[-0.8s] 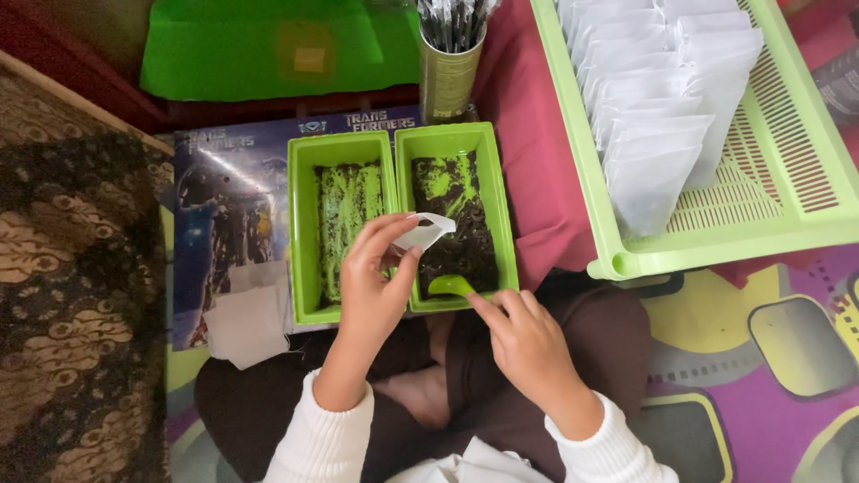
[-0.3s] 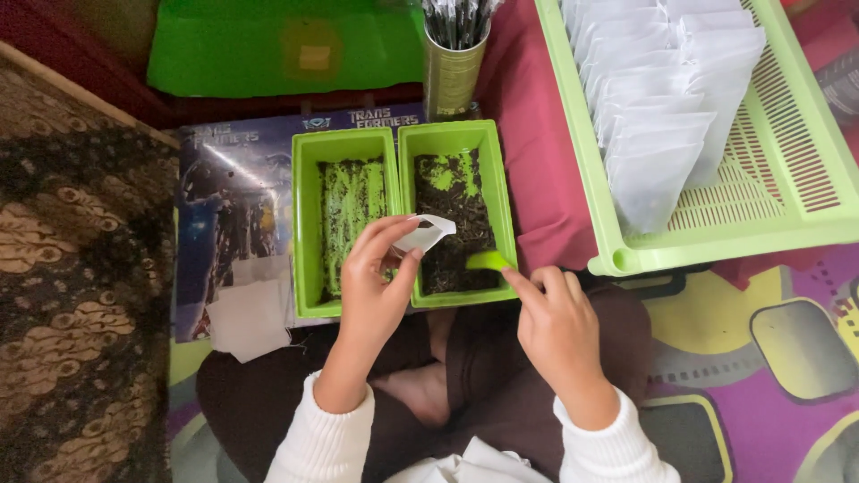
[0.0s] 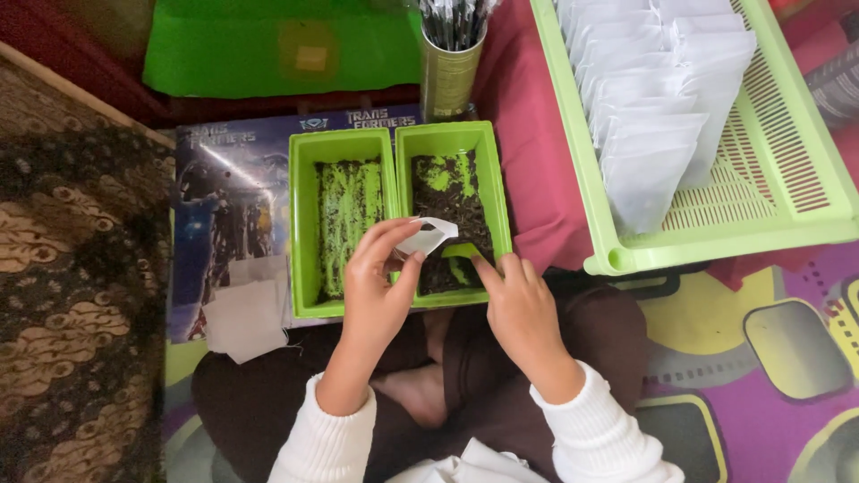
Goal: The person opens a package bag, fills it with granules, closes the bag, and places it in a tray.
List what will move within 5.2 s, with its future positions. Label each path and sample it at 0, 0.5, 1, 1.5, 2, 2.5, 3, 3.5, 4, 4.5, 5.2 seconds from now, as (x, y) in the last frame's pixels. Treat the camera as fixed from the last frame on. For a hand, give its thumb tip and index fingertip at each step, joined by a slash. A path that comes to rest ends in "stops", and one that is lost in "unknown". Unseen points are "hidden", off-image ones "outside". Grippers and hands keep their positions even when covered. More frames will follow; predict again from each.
small white filter bag: (421, 240) (419, 243) (421, 245) (412, 242) (410, 242) (408, 244) (422, 256) (425, 239) (422, 254) (449, 277) (457, 297)
green plastic spoon: (464, 251) (483, 272) (476, 200) (462, 273) (434, 189) (479, 278) (485, 232) (477, 255) (480, 259) (465, 256) (462, 250)
left hand: (418, 254)/(421, 225) (415, 258)/(419, 227) (417, 259)/(419, 231) (406, 256)/(406, 229) (407, 257)/(403, 229) (404, 257)/(402, 232) (411, 253)/(416, 248) (413, 241)/(425, 226) (410, 264)/(421, 241) (443, 290)/(457, 267) (457, 314)/(471, 266)
right hand: (499, 284)/(477, 263) (508, 291)/(486, 282) (499, 246)/(491, 214) (499, 306)/(476, 288) (464, 226)/(450, 199) (524, 308)/(495, 291) (516, 267)/(503, 241) (490, 274)/(482, 262) (510, 272)/(506, 257) (464, 293)/(450, 282) (463, 299)/(456, 297)

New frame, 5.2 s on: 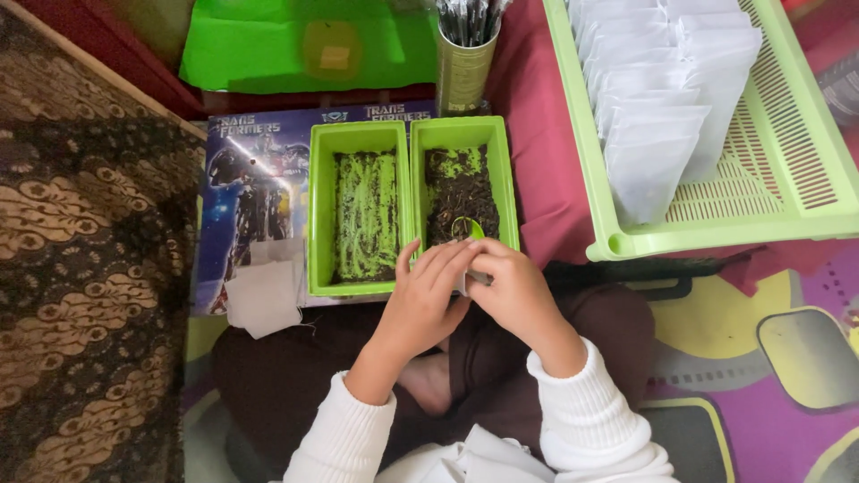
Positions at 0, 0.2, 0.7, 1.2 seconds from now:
small white filter bag: (464, 278) (461, 271) (416, 267) (448, 258)
green plastic spoon: (470, 232) (470, 232) (481, 255) (482, 246)
left hand: (463, 294)/(478, 245) (464, 284)/(462, 232) (451, 278)/(415, 225) (442, 279)/(445, 236)
right hand: (470, 281)/(463, 278) (464, 284)/(471, 276) (491, 291)/(495, 271) (497, 277)/(493, 271)

